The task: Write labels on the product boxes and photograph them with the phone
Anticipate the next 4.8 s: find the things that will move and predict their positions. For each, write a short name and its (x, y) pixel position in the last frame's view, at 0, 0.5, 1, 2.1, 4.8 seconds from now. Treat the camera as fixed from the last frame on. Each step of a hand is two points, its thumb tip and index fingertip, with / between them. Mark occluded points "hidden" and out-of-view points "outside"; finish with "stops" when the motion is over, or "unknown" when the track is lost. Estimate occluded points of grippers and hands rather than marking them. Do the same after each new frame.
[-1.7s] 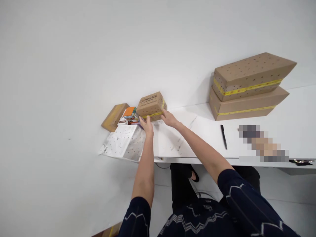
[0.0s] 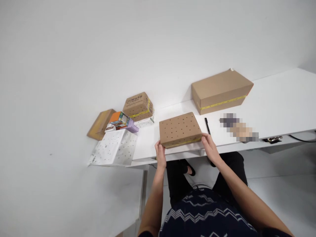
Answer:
smartphone with picture on its back: (238, 128) (238, 128) (238, 128) (238, 128) (194, 144)
left hand: (159, 145)/(160, 141) (161, 139)/(162, 135) (161, 143)/(163, 140) unknown
right hand: (202, 138)/(200, 134) (199, 130)/(196, 127) (205, 138)/(200, 130) (202, 133)/(201, 126) (201, 138)/(188, 138)

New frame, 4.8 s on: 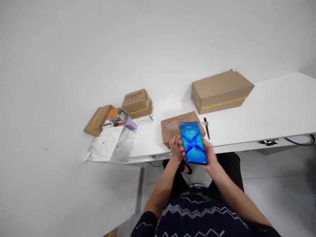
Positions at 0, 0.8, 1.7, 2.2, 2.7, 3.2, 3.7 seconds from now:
black pen: (207, 128) (206, 126) (192, 120) (190, 122) (195, 119) (204, 124) (206, 135)
smartphone with picture on its back: (193, 143) (231, 129) (231, 129) (231, 129) (231, 129) (231, 129) (227, 126)
right hand: (200, 138)/(186, 137) (206, 130)/(209, 132) (186, 125)/(186, 127) (185, 126)/(185, 128) (188, 121)/(189, 125) (205, 130)/(208, 132) (222, 130)/(233, 122)

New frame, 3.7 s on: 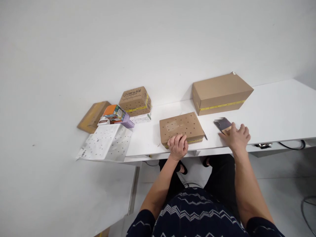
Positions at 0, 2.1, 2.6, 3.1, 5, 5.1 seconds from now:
flat dotted cardboard box: (181, 129) hidden hidden (179, 129) (131, 137) (131, 137)
large plain cardboard box with yellow tape: (221, 93) (221, 93) (221, 93) (221, 93) (221, 85) (205, 92)
smartphone with picture on its back: (227, 128) (182, 144) (182, 143) (198, 140) (246, 134) (246, 134)
right hand: (220, 132)/(231, 124) (189, 138)/(174, 138) (189, 137)/(174, 137) (205, 134)/(189, 132) unknown

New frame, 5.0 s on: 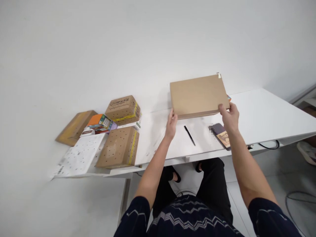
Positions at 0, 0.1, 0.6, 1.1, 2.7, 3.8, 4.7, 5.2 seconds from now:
large plain cardboard box with yellow tape: (199, 96) (184, 103) (166, 140) (161, 133) (164, 135) (160, 136) (162, 136) (161, 139)
left hand: (175, 115)/(173, 108) (159, 127)/(156, 117) (141, 152)/(142, 149) (145, 155)/(140, 149) (147, 156)/(142, 151) (128, 156)/(137, 153) (131, 155)/(142, 149) (142, 157)/(142, 149)

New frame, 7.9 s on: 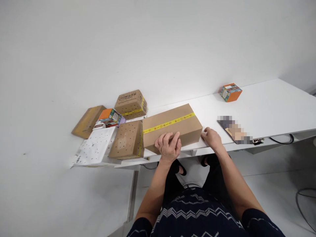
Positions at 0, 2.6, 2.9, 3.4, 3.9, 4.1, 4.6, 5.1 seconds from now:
large plain cardboard box with yellow tape: (172, 128) (169, 128) (170, 127) (165, 116) (161, 101) stops
smartphone with picture on its back: (235, 130) (184, 142) (204, 137) (224, 126) (225, 128) (227, 129) stops
small orange patterned box: (231, 92) (231, 92) (231, 92) (231, 92) (231, 92) (231, 92) (216, 91) (182, 140)
left hand: (179, 139)/(178, 133) (174, 141)/(173, 134) (178, 143)/(178, 134) (164, 129)/(165, 117) (162, 108)/(159, 99) (177, 131)/(175, 123) (183, 144)/(184, 136) (186, 153)/(171, 135)
right hand: (202, 132)/(206, 131) (189, 135)/(172, 136) (212, 132)/(194, 129) (222, 129)/(228, 123) (222, 119)/(230, 112) (225, 102)/(240, 93) (217, 93)/(223, 89) (190, 138)/(187, 140)

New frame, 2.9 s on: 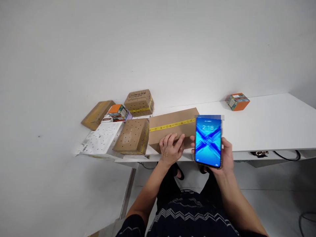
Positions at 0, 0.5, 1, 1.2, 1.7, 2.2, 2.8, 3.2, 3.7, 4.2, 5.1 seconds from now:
large plain cardboard box with yellow tape: (175, 128) (171, 117) (168, 102) stops
smartphone with picture on its back: (208, 141) (228, 134) (229, 136) (231, 137) stops
small orange patterned box: (238, 101) (238, 101) (238, 101) (238, 101) (224, 99) (186, 142) (186, 138) (186, 138) (185, 137) (180, 135) (181, 134)
left hand: (182, 144)/(184, 135) (169, 129)/(171, 118) (169, 110)/(167, 101) (181, 133)/(180, 125) (186, 147)/(187, 139) (188, 155)/(175, 136) (178, 137)/(181, 133) (185, 148)/(175, 133) (185, 144)/(177, 131) (183, 143)/(168, 131) (184, 142)/(170, 129)
right hand: (218, 136)/(199, 132) (227, 136)/(233, 131) (227, 127)/(235, 121) (232, 110)/(247, 103) (224, 101)/(230, 97) (194, 141)/(191, 143) (194, 145)/(192, 142) (202, 137)/(206, 134) (204, 137)/(204, 139) stops

